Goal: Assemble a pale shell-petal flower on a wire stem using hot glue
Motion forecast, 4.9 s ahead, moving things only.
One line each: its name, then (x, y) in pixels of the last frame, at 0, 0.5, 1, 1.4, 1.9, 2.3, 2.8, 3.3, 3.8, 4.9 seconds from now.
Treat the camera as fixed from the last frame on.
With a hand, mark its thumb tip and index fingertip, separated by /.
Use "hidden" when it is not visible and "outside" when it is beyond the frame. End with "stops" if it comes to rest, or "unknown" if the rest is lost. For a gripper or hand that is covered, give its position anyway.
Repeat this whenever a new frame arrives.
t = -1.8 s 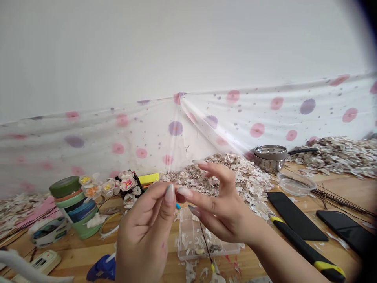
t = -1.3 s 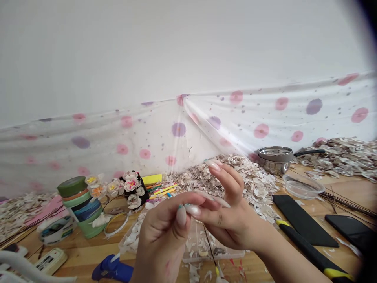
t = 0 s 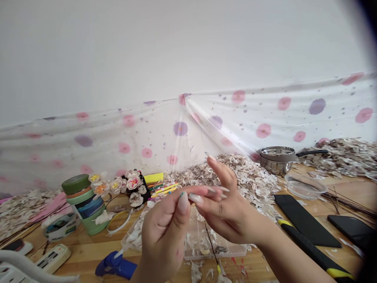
left hand: (186, 198)/(205, 191) (189, 198)/(208, 185) (186, 196)/(203, 192) (182, 203)/(200, 196) (184, 195)/(199, 191) (186, 188)/(193, 197) (184, 194)/(192, 201) (186, 202)/(197, 207) (188, 204)/(194, 207) (183, 204)/(196, 217)
right hand: (211, 202)/(192, 198) (208, 200)/(193, 200) (208, 207)/(188, 205) (204, 223)/(191, 211) (209, 210)/(194, 202) (219, 191)/(194, 202) (218, 197)/(194, 202) (216, 204)/(198, 210) (216, 205)/(195, 209) (213, 212)/(191, 214)

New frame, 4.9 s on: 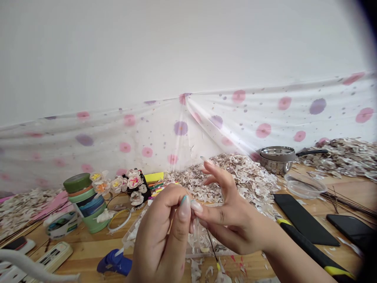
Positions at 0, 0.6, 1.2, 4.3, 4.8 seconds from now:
left hand: (184, 202)/(197, 215) (184, 198)/(194, 199) (192, 196)/(196, 198) unknown
right hand: (213, 210)/(192, 212) (219, 198)/(192, 202) (210, 197)/(200, 185) (189, 218)/(181, 249) (201, 190)/(187, 196)

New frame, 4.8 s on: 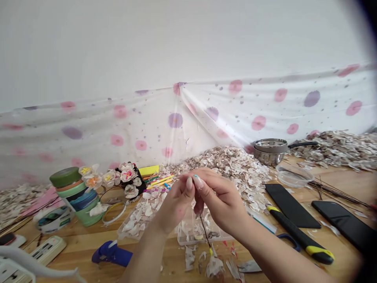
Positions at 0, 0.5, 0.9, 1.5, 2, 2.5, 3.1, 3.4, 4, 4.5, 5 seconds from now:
left hand: (197, 183)/(205, 196) (189, 180)/(191, 201) (190, 173)/(190, 184) (199, 190)/(207, 184) (203, 194)/(203, 190) (202, 196)/(199, 192) (201, 197)/(207, 188) (201, 190)/(208, 183) (198, 192)/(206, 181) (208, 192)/(205, 189) (205, 189)/(210, 180)
right hand: (194, 180)/(180, 187) (190, 182)/(177, 174) (193, 175)/(182, 196) (197, 196)/(175, 173) (194, 201)/(177, 175) (194, 205)/(178, 181) (199, 200)/(179, 174) (201, 195)/(181, 170) (200, 190)/(176, 178) (193, 197)/(172, 173) (208, 186)/(179, 183)

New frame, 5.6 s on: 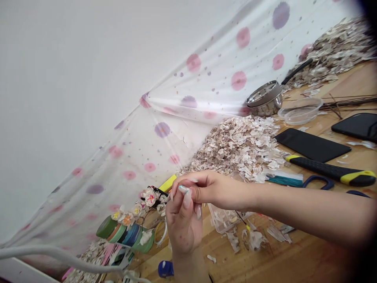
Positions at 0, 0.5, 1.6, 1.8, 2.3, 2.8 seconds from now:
left hand: (192, 193)/(191, 184) (190, 196)/(198, 182) (190, 192)/(195, 181) (189, 193)/(192, 178) (184, 182)/(186, 174) (230, 230)/(246, 222)
right hand: (179, 195)/(173, 203) (180, 197)/(174, 205) (178, 194)/(172, 203) (178, 192)/(175, 205) (206, 164)/(207, 173) (209, 169)/(207, 171)

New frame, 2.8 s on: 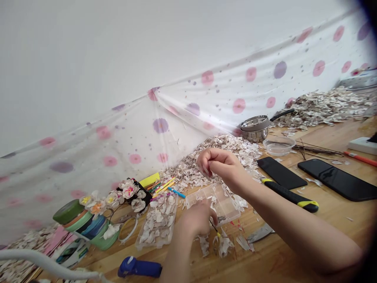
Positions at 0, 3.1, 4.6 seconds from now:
pale shell-petal flower on wire stem: (224, 244) (167, 209) (11, 235)
left hand: (205, 233)/(220, 227) (165, 183)/(174, 186) (52, 235)/(69, 229)
right hand: (209, 169)/(208, 170) (181, 212)/(165, 174) (164, 219)/(164, 213)

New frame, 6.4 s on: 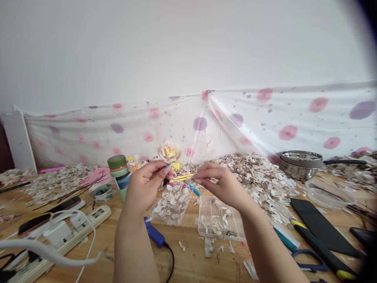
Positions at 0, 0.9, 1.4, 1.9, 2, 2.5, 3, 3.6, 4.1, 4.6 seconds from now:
pale shell-petal flower on wire stem: (169, 153) (159, 152) (152, 150) (162, 150) (166, 148) (191, 159) (198, 151) (207, 165) (208, 164) (208, 162)
pale shell petal: hidden hidden hidden (170, 185) (177, 176) (210, 198) (216, 159) (213, 169) (214, 164) (212, 164)
left hand: (173, 168)/(169, 167) (154, 169)/(155, 169) (152, 167)/(153, 167) (161, 167)/(162, 167) (165, 167)/(165, 168) (190, 169)/(190, 174) (203, 173)/(202, 173) (207, 183)/(205, 184) (205, 180)/(201, 178) (204, 170)/(195, 190)
right hand: (196, 180)/(190, 180) (160, 217)/(162, 213) (160, 212)/(162, 209) (171, 187)/(172, 189) (178, 177)/(178, 179) (223, 200)/(219, 197) (225, 163)/(221, 163) (220, 169)/(218, 170) (222, 164)/(220, 166) (220, 164)/(218, 165)

